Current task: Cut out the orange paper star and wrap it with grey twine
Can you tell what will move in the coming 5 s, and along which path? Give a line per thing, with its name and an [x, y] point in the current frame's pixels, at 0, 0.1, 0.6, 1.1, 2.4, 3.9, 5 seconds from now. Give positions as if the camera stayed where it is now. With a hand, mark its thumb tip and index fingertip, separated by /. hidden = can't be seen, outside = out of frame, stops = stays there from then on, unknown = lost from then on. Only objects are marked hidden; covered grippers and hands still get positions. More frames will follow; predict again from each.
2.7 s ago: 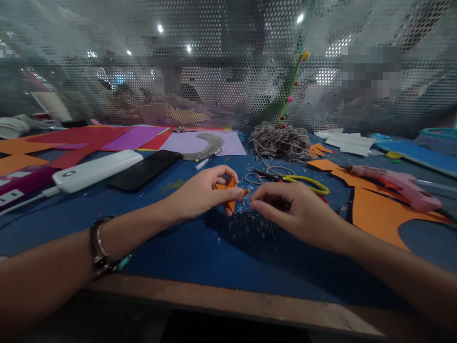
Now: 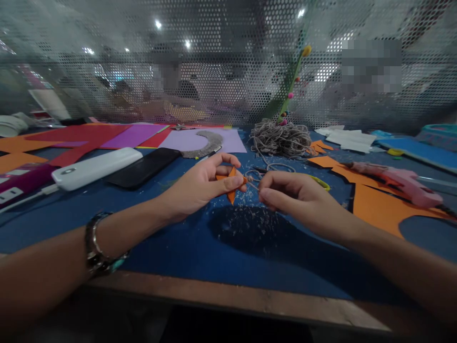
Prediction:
orange paper star: [231, 183] [231, 183] [235, 207] [231, 195] [237, 206] stops
short grey twine strand: [253, 185] [253, 185] [254, 203] [248, 199] [255, 204] stops
left hand: [243, 179]/[238, 169] [244, 178]/[238, 169] [252, 211]/[252, 195] [248, 197]/[247, 180] [254, 210]/[257, 188] [255, 212]/[257, 189] [254, 206]/[257, 182]
right hand: [258, 193]/[266, 206] [260, 193]/[268, 205] [254, 198]/[260, 210] [254, 204]/[253, 208] [254, 196]/[258, 208] [253, 201]/[262, 214] [256, 196]/[261, 210]

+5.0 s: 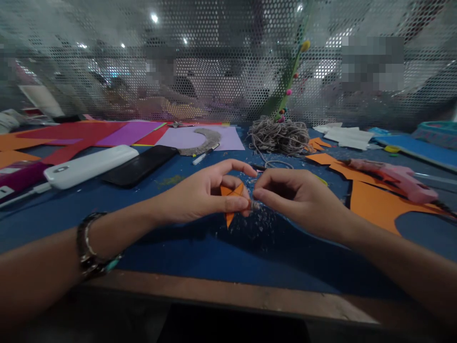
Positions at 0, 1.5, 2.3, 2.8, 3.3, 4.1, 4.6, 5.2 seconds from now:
orange paper star: [231, 201] [228, 187] [234, 201] [225, 179] [232, 198] [228, 183] [224, 172] [229, 182]
short grey twine strand: [253, 202] [245, 194] [251, 196] [243, 188] [252, 199] [244, 189] [243, 178] [247, 181]
left hand: [251, 202]/[254, 178] [246, 185]/[246, 170] [251, 204]/[257, 183] [239, 173]/[239, 157] [250, 196]/[256, 172] [237, 178]/[242, 157] [232, 163]/[232, 146] [244, 180]/[242, 160]
right hand: [253, 193]/[259, 207] [252, 202]/[249, 206] [254, 192]/[258, 204] [251, 204]/[249, 213] [255, 190]/[257, 201] [251, 205]/[248, 211] [252, 197]/[254, 206] [250, 201]/[247, 198]

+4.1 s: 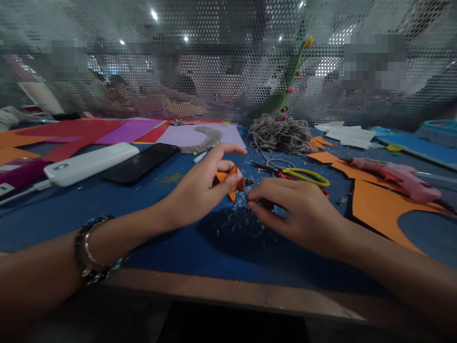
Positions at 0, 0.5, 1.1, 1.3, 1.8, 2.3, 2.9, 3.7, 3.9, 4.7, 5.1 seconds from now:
orange paper star: [230, 181] [226, 171] [231, 180] [231, 180] [232, 177] [232, 180] [217, 164] [219, 162] [223, 167] [231, 178] [226, 172]
short grey twine strand: [246, 188] [245, 176] [249, 179] [250, 183] [262, 170] [276, 171] [281, 169] [307, 144] hidden hidden hidden
short grey twine strand: hidden hidden hidden hidden hidden [250, 180] [233, 160] [237, 157] [242, 166] [255, 175] [257, 172]
left hand: [239, 176]/[244, 155] [234, 161]/[234, 144] [246, 178]/[245, 158] [247, 181]/[245, 159] [245, 179]/[244, 153] [243, 183]/[245, 156] [230, 165]/[225, 141] [232, 164]/[226, 140] [236, 171]/[234, 145] [243, 180]/[243, 151] [242, 174]/[237, 149]
right hand: [254, 203]/[251, 210] [255, 195]/[256, 205] [253, 199]/[249, 197] [250, 196]/[253, 201] [269, 169]/[274, 187] [284, 154]/[282, 171] [286, 154]/[291, 167] [311, 140]/[310, 143] [284, 157]/[280, 141] [263, 175]/[259, 181] [266, 176]/[269, 188]

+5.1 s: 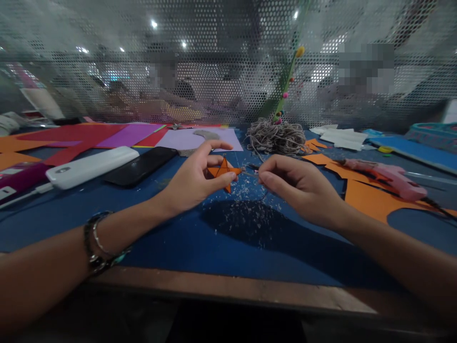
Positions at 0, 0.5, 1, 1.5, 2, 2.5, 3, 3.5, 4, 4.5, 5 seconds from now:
orange paper star: [224, 172] [230, 185] [227, 179] [227, 182] [235, 193] stops
short grey twine strand: [252, 172] [253, 182] [254, 182] [246, 181] [251, 178] [252, 180] [252, 180] [251, 181] [249, 187] [249, 178] [251, 176]
left hand: [238, 175]/[233, 151] [237, 190]/[243, 163] [239, 184]/[241, 163] [243, 185]/[238, 171] [227, 158]/[224, 163] [226, 159]/[218, 166] [229, 162]/[224, 167] [225, 150]/[220, 176] [251, 194]/[248, 187] [247, 183]/[251, 179] [247, 185]/[253, 178]
right hand: [260, 176]/[264, 187] [258, 178]/[257, 186] [264, 173]/[266, 184] [246, 188]/[246, 183] [249, 185]/[250, 193] [250, 185]/[251, 195] [250, 186]/[251, 195] [250, 186]/[251, 196] [250, 189]/[252, 199] [252, 182]/[253, 192] [256, 183]/[262, 195]

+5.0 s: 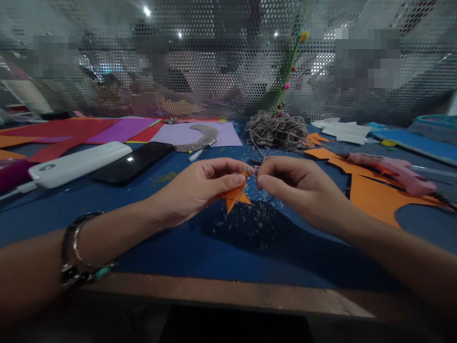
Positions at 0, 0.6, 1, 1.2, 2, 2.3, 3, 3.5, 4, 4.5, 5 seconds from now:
orange paper star: [235, 193] [232, 204] [233, 227] [234, 233] [231, 212] [232, 205] [235, 195] [234, 195] [234, 222] [235, 214] [231, 191]
short grey twine strand: [252, 172] [255, 182] [254, 204] [253, 212] [246, 202] [246, 192] [249, 177] [248, 173] [254, 206] [247, 201] [247, 176]
left hand: [248, 183]/[254, 175] [253, 194]/[255, 190] [253, 216]/[262, 189] [254, 222]/[258, 193] [247, 206]/[254, 196] [250, 198]/[255, 193] [248, 178]/[242, 190] [249, 177]/[244, 186] [254, 209]/[247, 219] [251, 204]/[243, 215] [247, 172]/[245, 186]
right hand: [258, 179]/[264, 194] [258, 185]/[264, 199] [251, 197]/[255, 208] [247, 202]/[252, 214] [250, 204]/[247, 205] [253, 192]/[247, 198] [256, 185]/[250, 181] [255, 179]/[257, 188] [251, 199]/[256, 205] [251, 197]/[249, 201] [257, 190]/[254, 199]

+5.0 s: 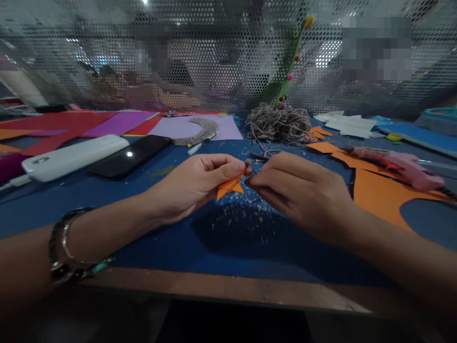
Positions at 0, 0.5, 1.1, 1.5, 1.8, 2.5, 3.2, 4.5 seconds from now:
orange paper star: [231, 184] [228, 185] [231, 226] [235, 204] [237, 193] [237, 189] [236, 180] [239, 189]
short grey twine strand: [248, 169] [246, 167] [257, 209] [248, 191] [252, 174] [249, 171] [250, 160] [250, 174]
left hand: [248, 164]/[245, 179] [252, 163]/[243, 178] [258, 215]/[250, 227] [252, 190]/[248, 202] [252, 181]/[253, 186] [250, 174]/[248, 183] [248, 167]/[249, 167] [249, 176]/[255, 177]
right hand: [258, 183]/[254, 193] [260, 188]/[248, 185] [248, 198]/[264, 213] [255, 190]/[249, 189] [259, 176]/[250, 170] [256, 180]/[250, 187] [258, 175]/[257, 173] [250, 182]/[255, 193]

